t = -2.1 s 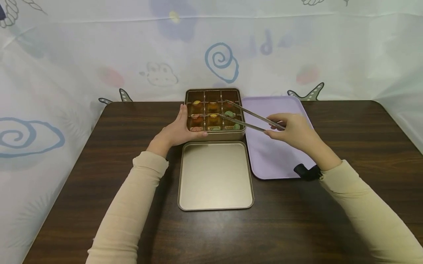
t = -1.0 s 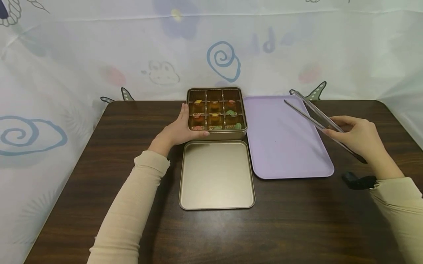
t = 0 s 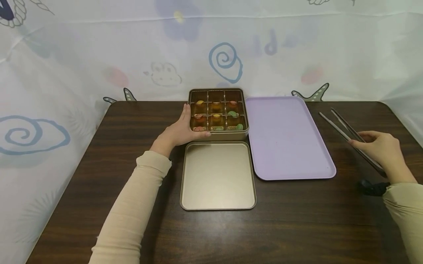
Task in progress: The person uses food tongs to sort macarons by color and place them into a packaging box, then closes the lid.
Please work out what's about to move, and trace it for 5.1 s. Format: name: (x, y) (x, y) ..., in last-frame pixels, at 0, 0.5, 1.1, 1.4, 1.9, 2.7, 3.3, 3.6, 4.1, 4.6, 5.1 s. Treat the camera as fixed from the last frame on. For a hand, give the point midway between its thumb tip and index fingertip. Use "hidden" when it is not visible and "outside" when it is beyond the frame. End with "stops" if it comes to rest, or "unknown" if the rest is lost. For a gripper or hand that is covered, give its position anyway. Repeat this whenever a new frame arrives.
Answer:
square gold tin lid: (218, 175) (218, 175) (218, 175) (218, 175) (218, 175) (218, 175) (218, 175) (218, 176) (214, 171) (220, 128) (220, 97)
left hand: (195, 118) (195, 118) (195, 118) (195, 119) (195, 121) (188, 148) (176, 172) (173, 172) (167, 169) (175, 138) (179, 108)
right hand: (350, 136) (349, 141) (348, 144) (348, 142) (329, 130) (253, 167) (246, 183) (249, 184) (251, 177) (251, 135) (260, 96)

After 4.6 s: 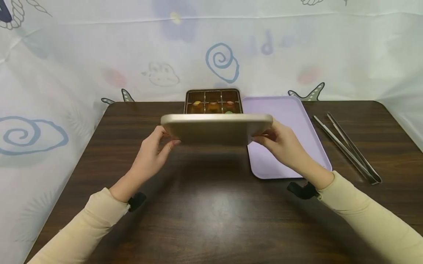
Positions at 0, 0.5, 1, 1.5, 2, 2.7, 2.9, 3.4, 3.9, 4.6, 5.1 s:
square gold tin lid: (216, 128) (216, 97) (216, 90) (215, 99) (214, 104) (214, 108) (214, 109) (214, 112) (214, 116) stops
left hand: (172, 138) (175, 109) (176, 98) (185, 104) (193, 116) (193, 119) unknown
right hand: (247, 134) (255, 97) (246, 93) (233, 110) (230, 113) (229, 116) unknown

